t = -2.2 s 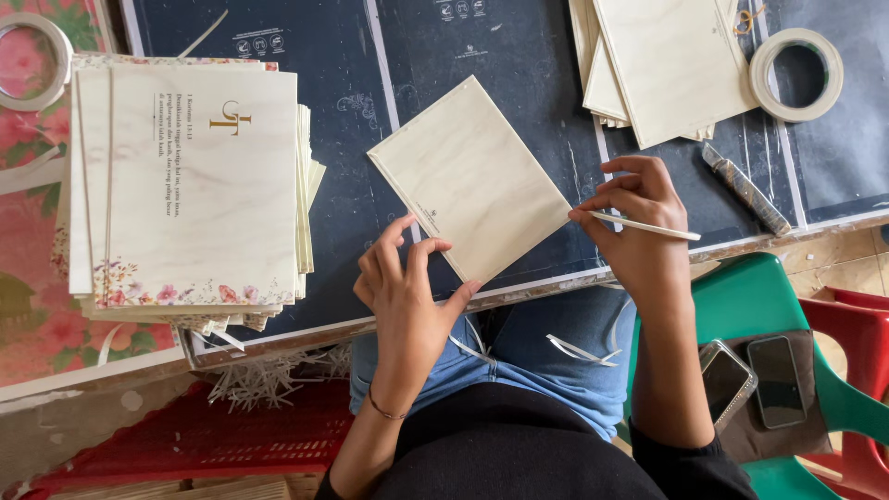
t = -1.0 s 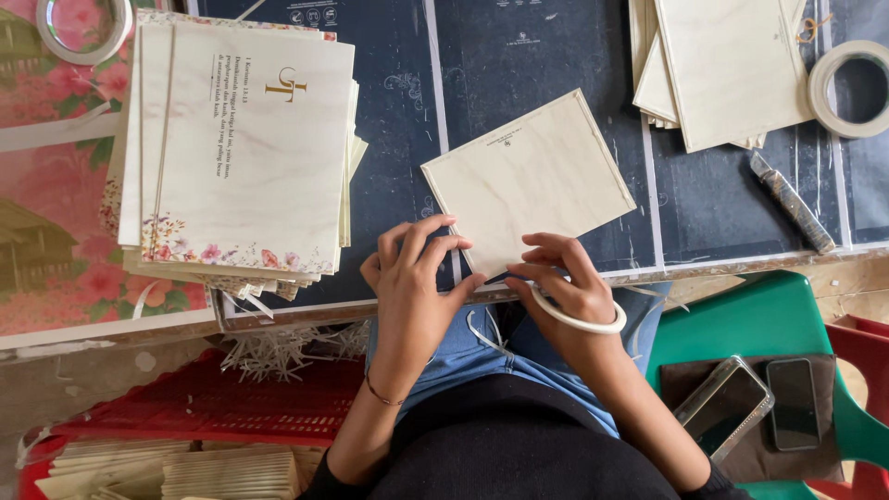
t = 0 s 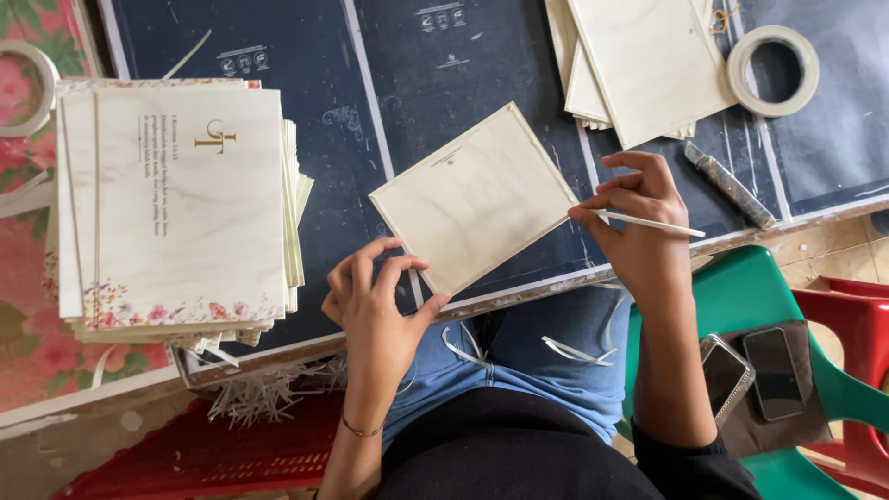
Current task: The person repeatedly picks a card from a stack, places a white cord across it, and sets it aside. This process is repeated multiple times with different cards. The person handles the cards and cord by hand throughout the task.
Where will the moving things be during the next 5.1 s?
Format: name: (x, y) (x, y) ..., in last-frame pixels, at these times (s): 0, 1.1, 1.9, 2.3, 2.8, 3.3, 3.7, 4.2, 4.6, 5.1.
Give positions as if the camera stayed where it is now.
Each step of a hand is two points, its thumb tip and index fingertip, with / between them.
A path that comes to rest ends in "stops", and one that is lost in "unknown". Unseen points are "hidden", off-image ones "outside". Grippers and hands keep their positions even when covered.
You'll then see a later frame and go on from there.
cream floral invitation card: (475, 203) (445, 201) (456, 202) (466, 209) (527, 212) (633, 48) stops
cream floral invitation card: (190, 207) (190, 207) (190, 207) (190, 207) (190, 207) (236, 209) (248, 195) (372, 195) (500, 192) (501, 203)
thin white tape roll: (650, 224) (550, 324) (577, 355) (622, 353) (702, 298) (772, 187) (750, 240) (671, 263) (636, 259) (624, 292)
left hand: (450, 303)/(422, 273) (491, 279)/(478, 261) (491, 299)/(472, 242) (507, 310)/(480, 236) (453, 325)/(440, 270) (261, 306)/(256, 271) (333, 273)/(283, 237) (381, 278)/(382, 258) (383, 276)/(300, 230) (412, 284)/(388, 220)
right hand: (575, 207)/(585, 205) (487, 310)/(496, 294) (513, 322)/(512, 321) (559, 321)/(561, 318) (626, 268)/(675, 248) (719, 108)/(787, 102) (703, 174)/(740, 171) (616, 220)/(632, 197) (592, 232)/(635, 197) (600, 255)/(643, 226)

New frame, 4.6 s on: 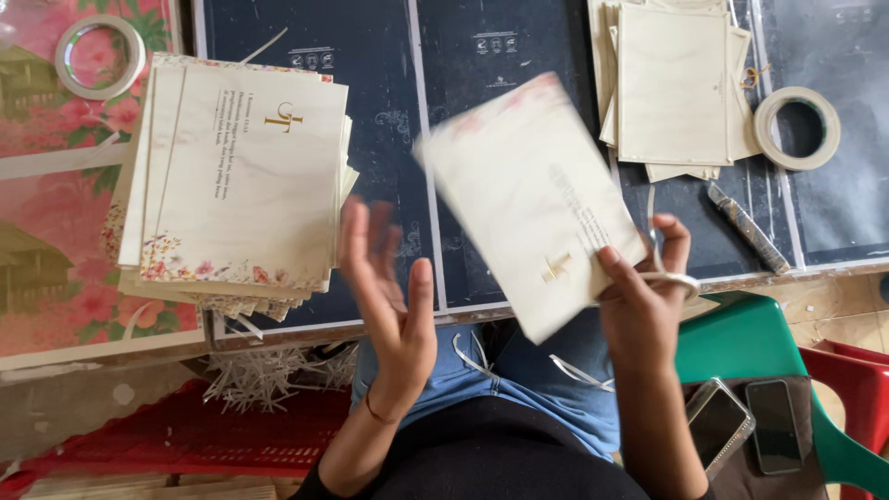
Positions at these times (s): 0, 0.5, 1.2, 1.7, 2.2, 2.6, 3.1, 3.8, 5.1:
cream floral invitation card: (532, 206) (535, 214) (542, 231) (512, 259) (482, 238) (485, 229) (493, 229) (491, 224) (496, 207)
thin white tape roll: (656, 283) (641, 314) (663, 312) (650, 370) (575, 330) (570, 306) (529, 306) (568, 309) (571, 327)
left hand: (424, 262)/(357, 209) (449, 274)/(434, 213) (454, 283)/(441, 215) (423, 274)/(434, 209) (393, 249)/(396, 203) (439, 241)/(382, 188) (440, 302)/(431, 289) (448, 308)/(431, 288) (493, 270)/(469, 241)
right hand: (616, 253)/(660, 225) (621, 276)/(665, 253) (633, 272)/(685, 248) (588, 320)/(613, 324) (499, 304)/(503, 296) (501, 293)/(511, 293) (461, 308)/(472, 303) (501, 281)/(498, 268) (515, 299)/(523, 301)

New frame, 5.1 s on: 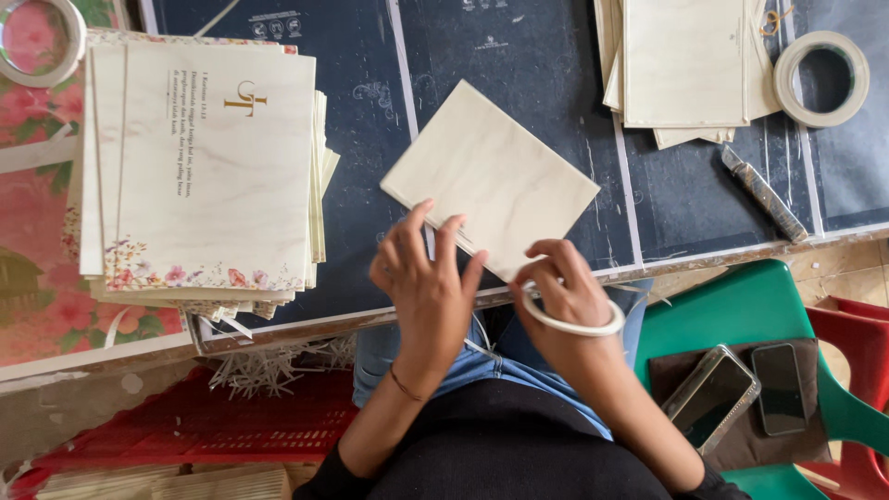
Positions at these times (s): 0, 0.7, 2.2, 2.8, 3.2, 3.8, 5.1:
cream floral invitation card: (489, 183) (476, 174) (495, 166) (501, 187) (501, 186) (501, 185) (487, 180)
thin white tape roll: (572, 310) (568, 294) (610, 252) (547, 318) (556, 292) (666, 215) (527, 302)
left hand: (487, 253)/(460, 224) (479, 282)/(454, 245) (443, 252)/(422, 222) (468, 279)/(444, 251) (472, 290)/(447, 248) (478, 291)/(445, 251) (471, 257)/(450, 249)
right hand: (512, 282)/(521, 284) (498, 266)/(508, 266) (550, 252)/(561, 252) (475, 300)/(475, 260) (485, 270)/(499, 268) (589, 200)/(598, 196) (469, 285)/(471, 273)

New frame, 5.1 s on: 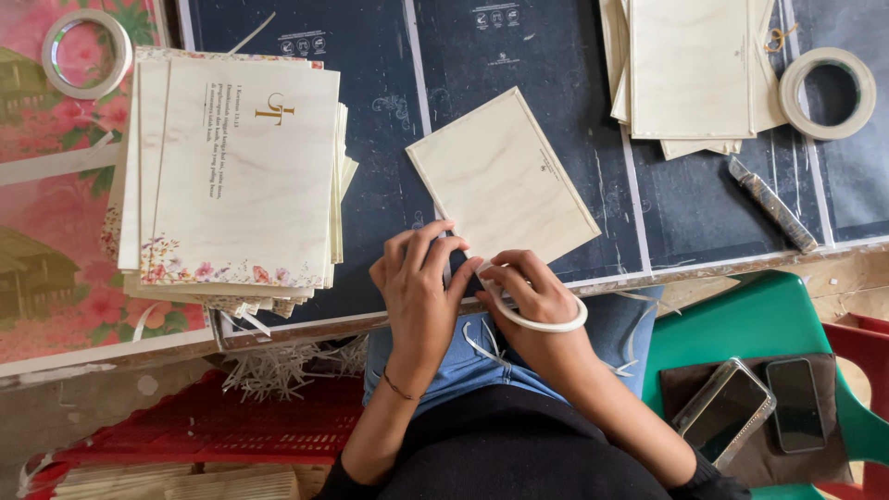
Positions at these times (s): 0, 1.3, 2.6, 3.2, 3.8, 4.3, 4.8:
cream floral invitation card: (501, 187) (501, 184) (498, 181) (489, 190) (490, 189) (516, 233) (687, 80)
cream floral invitation card: (243, 172) (243, 172) (243, 172) (243, 172) (243, 172) (243, 172) (267, 183)
thin white tape roll: (539, 306) (581, 304) (656, 230) (612, 286) (627, 353) (631, 339) (813, 182)
left hand: (485, 262)/(465, 253) (503, 291)/(464, 240) (490, 290)/(453, 236) (530, 269)/(526, 231) (543, 272)/(525, 219) (569, 361)/(527, 254) (359, 231)/(297, 194)
right hand: (482, 289)/(484, 277) (519, 272)/(524, 272) (595, 224)/(604, 220) (555, 271)/(560, 268) (568, 312)/(572, 316) (568, 306)/(601, 291) (754, 128)/(810, 107)

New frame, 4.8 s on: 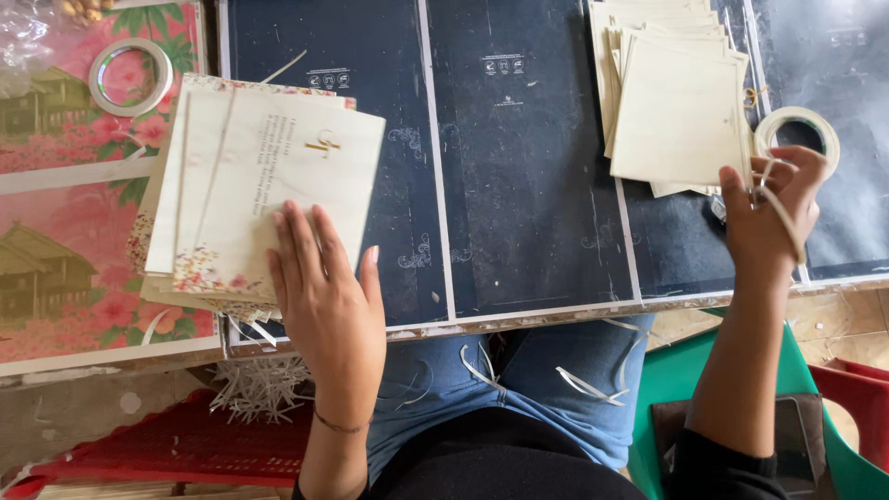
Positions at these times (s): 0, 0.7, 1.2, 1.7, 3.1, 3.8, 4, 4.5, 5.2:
cream floral invitation card: (288, 199) (492, 231) (490, 232) (490, 230) (522, 220) (525, 229) stops
thin white tape roll: (785, 222) (655, 316) (543, 332) (540, 335) (551, 345) (552, 332) (549, 323) (608, 308) (675, 276)
left hand: (371, 246)/(317, 208) (470, 286)/(467, 242) (450, 305)/(443, 295) (460, 322)/(444, 293) (485, 286)/(474, 262) (476, 311)/(466, 280) (473, 304)/(464, 287) (479, 312)/(461, 289) (477, 311)/(461, 287)
right hand: (731, 172)/(779, 156) (605, 257)/(603, 253) (470, 322)/(480, 316) (478, 316)/(481, 315) (491, 312)/(493, 305) (489, 299)/(500, 301) (491, 298)/(504, 299) (542, 287)/(552, 286) (619, 259)/(632, 257)

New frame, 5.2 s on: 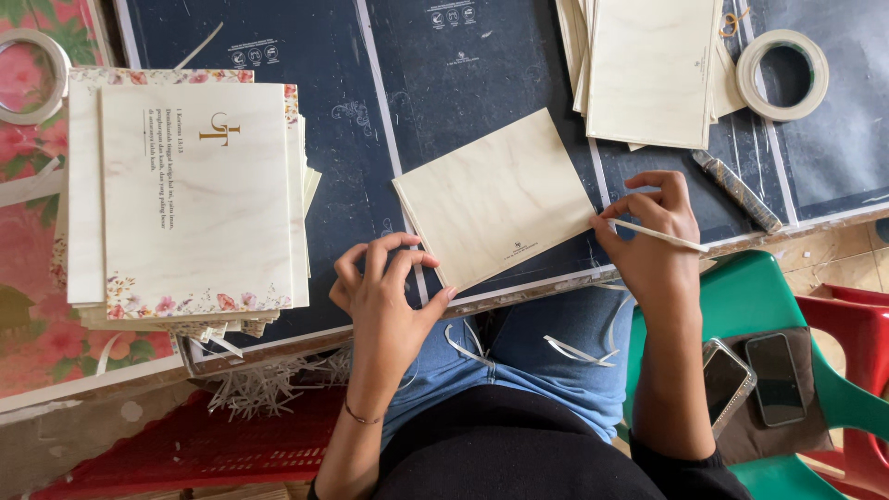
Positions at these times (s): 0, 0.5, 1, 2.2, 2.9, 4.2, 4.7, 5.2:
cream floral invitation card: (496, 201) (500, 203) (483, 201) (468, 184) (469, 183) (506, 194) stops
thin white tape roll: (657, 235) (583, 296) (572, 295) (558, 281) (624, 210) (519, 285) (540, 269) (574, 247)
left hand: (452, 295)/(432, 273) (466, 257)/(454, 238) (455, 243)/(425, 202) (480, 287)/(448, 247) (484, 291)/(448, 247) (463, 265)/(450, 247) (464, 282)/(450, 248) (473, 282)/(449, 249)
right hand: (598, 222)/(611, 219) (521, 285)/(534, 291) (491, 284)/(489, 254) (499, 270)/(506, 266) (558, 216)/(564, 209) (463, 286)/(457, 249) (478, 273)/(493, 270) (513, 251)/(516, 245)

